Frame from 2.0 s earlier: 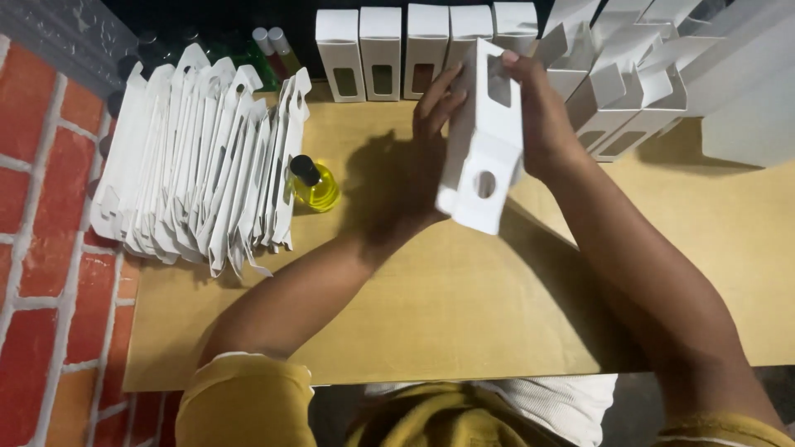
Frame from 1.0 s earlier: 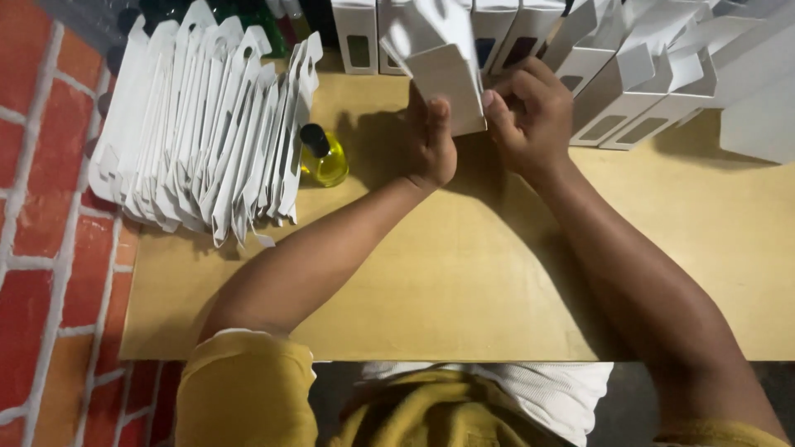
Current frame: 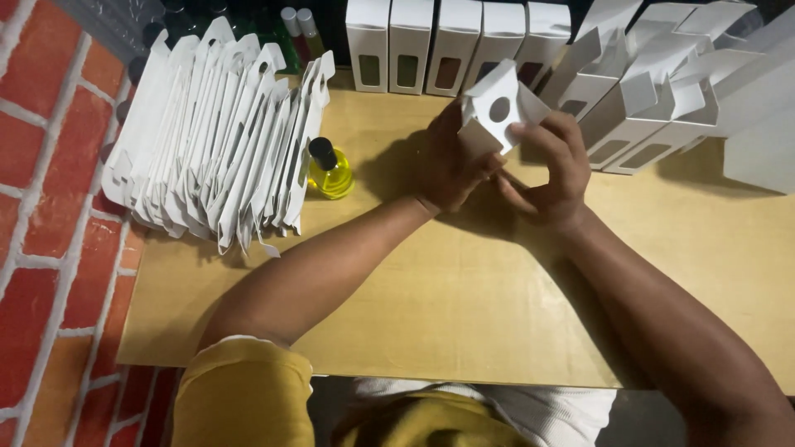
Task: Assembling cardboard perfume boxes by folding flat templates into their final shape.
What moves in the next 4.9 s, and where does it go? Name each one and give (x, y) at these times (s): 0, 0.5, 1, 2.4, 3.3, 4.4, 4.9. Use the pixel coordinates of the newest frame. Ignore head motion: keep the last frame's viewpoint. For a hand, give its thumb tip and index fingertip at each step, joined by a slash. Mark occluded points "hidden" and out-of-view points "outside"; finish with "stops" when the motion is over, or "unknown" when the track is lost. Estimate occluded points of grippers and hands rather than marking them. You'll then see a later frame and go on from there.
white cardboard perfume box with window: (497, 118) (492, 133) (488, 126) (494, 129) (488, 121) (492, 128) (498, 143)
left hand: (512, 150)/(483, 95) (462, 117)/(494, 116) (456, 111)/(488, 109) (476, 114)/(493, 104) (471, 114)/(489, 98) (459, 108)/(485, 141) (477, 131)/(497, 112)
right hand: (493, 164)/(517, 121) (474, 179)/(490, 141) (472, 179)/(482, 116) (474, 175)/(490, 144) (486, 162)/(505, 126) (472, 179)/(493, 142) (473, 202)/(497, 177)

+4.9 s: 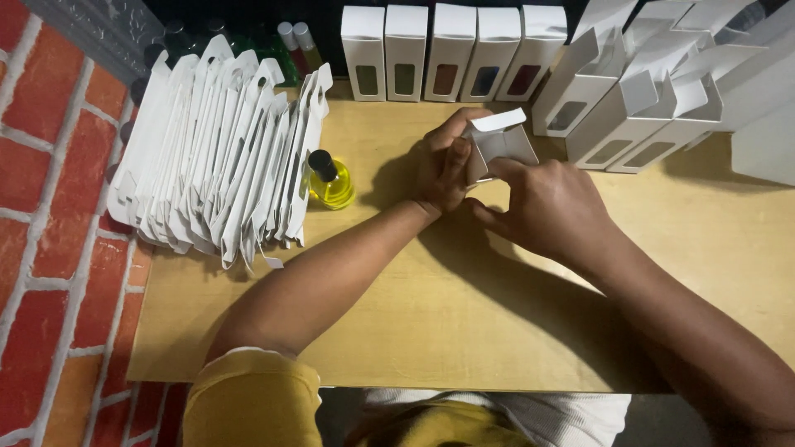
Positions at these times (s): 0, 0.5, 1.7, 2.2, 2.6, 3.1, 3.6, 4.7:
white cardboard perfume box with window: (497, 149) (499, 140) (494, 136) (493, 136) (495, 136) (487, 122) (493, 124) (496, 133)
left hand: (475, 138)/(494, 118) (471, 128)/(494, 114) (454, 118)/(481, 111) (459, 133)/(476, 149) (490, 137)/(494, 124) (480, 130)/(476, 83) (476, 136)/(473, 88) (462, 109)/(459, 104)
right hand: (474, 208)/(498, 183) (485, 194)/(481, 187) (492, 186)/(496, 183) (498, 168)/(527, 112) (493, 170)/(504, 129) (499, 147)/(539, 98) (494, 165)/(509, 122) (533, 137)/(541, 127)

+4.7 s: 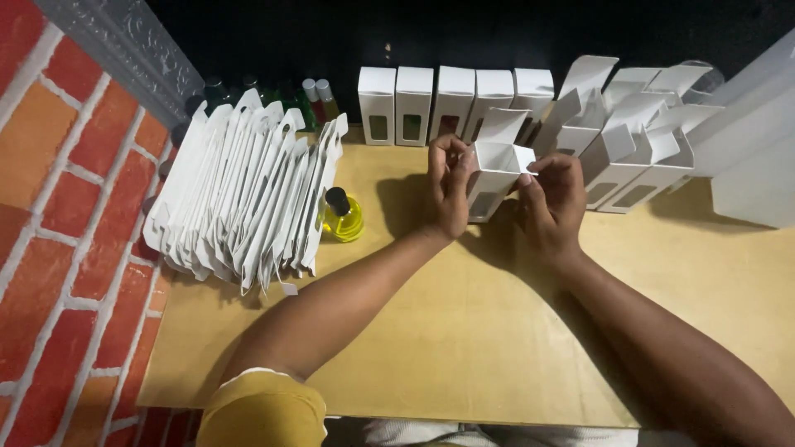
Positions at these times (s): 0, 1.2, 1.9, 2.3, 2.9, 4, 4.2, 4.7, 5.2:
white cardboard perfume box with window: (496, 174) (559, 194) (598, 181) (602, 184) (496, 179) stops
white cardboard perfume box with window: hidden hidden hidden hidden hidden (316, 195) (312, 193) (320, 178) (439, 125)
left hand: (465, 152)/(462, 147) (545, 205)/(514, 155) (575, 192)/(541, 132) (576, 200)/(535, 194) (484, 174)/(483, 202) (470, 199)/(460, 193) (471, 200)/(463, 198) (474, 167)/(458, 209) (463, 181)/(458, 193)
right hand: (529, 178)/(536, 169) (440, 318)/(460, 300) (441, 310)/(456, 296) (442, 309)/(456, 296) (436, 252)/(436, 234) (335, 183)/(326, 181) (329, 175)/(325, 175) (348, 137)/(346, 136) (477, 117)/(495, 120)

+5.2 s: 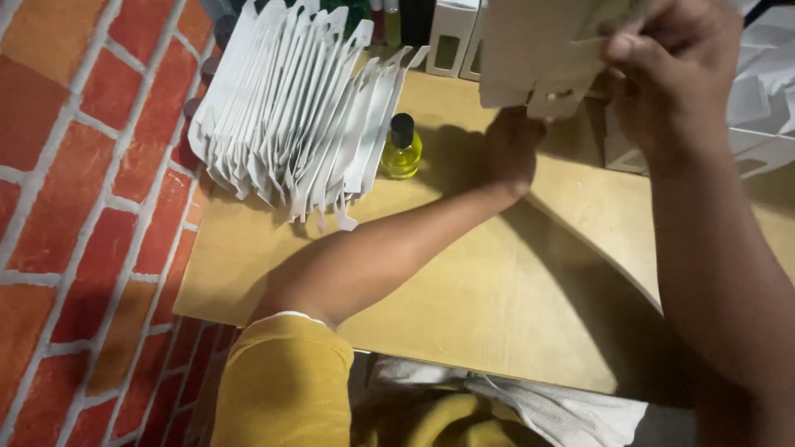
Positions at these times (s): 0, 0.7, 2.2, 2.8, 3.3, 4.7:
white cardboard perfume box with window: (547, 50) (554, 104) (541, 116) (572, 115) (586, 115) (539, 94)
yellow perfume bottle with black cap: (401, 149) (401, 149) (401, 149) (401, 149) (348, 139) (351, 137)
left hand: (535, 129)/(529, 142) (530, 102)/(544, 110) (544, 88)/(567, 82) (555, 162)/(513, 128) (601, 108)/(559, 130) (529, 79)/(543, 66)
right hand: (603, 43)/(619, 51) (589, 126)/(569, 122) (552, 131)/(566, 105) (420, 178)/(422, 134) (344, 165)/(378, 154) (594, 127)/(600, 130)

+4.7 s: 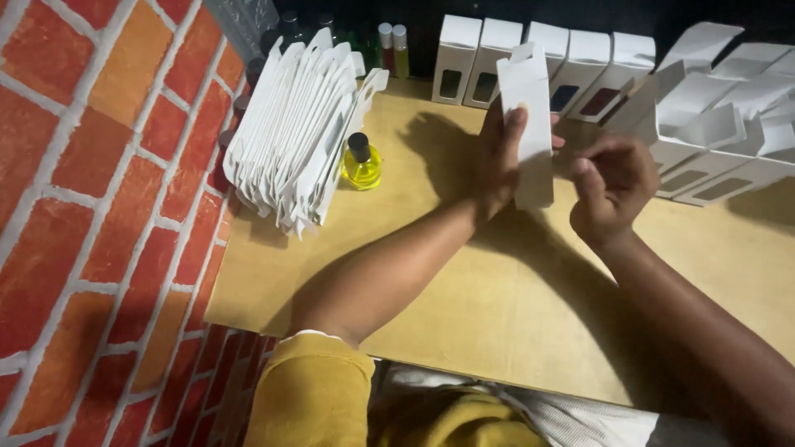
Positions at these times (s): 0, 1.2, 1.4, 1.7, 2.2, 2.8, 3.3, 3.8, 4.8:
white cardboard perfume box with window: (529, 124) (557, 123) (545, 129) (553, 141) (557, 142) (563, 144) (566, 136) (564, 142) (552, 149)
left hand: (518, 113)/(534, 99) (546, 126)/(511, 101) (545, 146)/(516, 131) (552, 142)/(535, 160) (552, 171)/(520, 102) (540, 158)/(532, 135) (527, 139)/(539, 136) (561, 154)/(541, 140) (552, 171)/(536, 175)
right hand: (577, 155)/(583, 157) (561, 150)/(564, 132) (563, 161)/(559, 148) (555, 164)/(553, 157) (575, 178)/(559, 144) (558, 162)/(567, 150) (587, 155)/(566, 136) (540, 177)/(531, 177) (543, 187)/(572, 136)

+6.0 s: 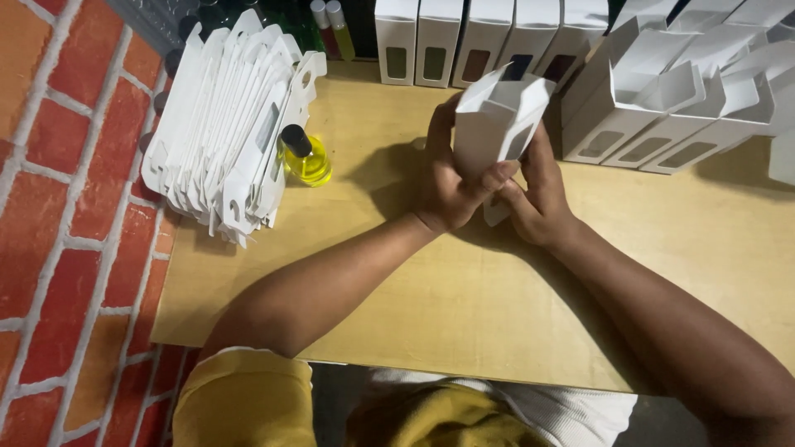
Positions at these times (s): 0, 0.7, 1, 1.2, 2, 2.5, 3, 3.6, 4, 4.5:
white cardboard perfume box with window: (499, 134) (502, 151) (513, 161) (507, 155) (513, 154) (514, 159) (520, 161) (520, 177) stops
left hand: (512, 160)/(470, 89) (505, 169)/(480, 85) (517, 185)/(489, 104) (511, 176)/(489, 104) (507, 171)/(499, 106) (514, 176)/(503, 113) (515, 180)/(509, 113) (522, 198)/(529, 137) (516, 193)/(514, 149) (513, 196)/(523, 155)
right hand: (504, 174)/(535, 101) (491, 189)/(548, 113) (500, 205)/(576, 121) (517, 215)/(576, 130) (529, 199)/(508, 179) (528, 196)/(514, 183) (541, 188)/(573, 143) (550, 162)/(587, 121) (550, 182)/(537, 155) (550, 183)/(536, 157)

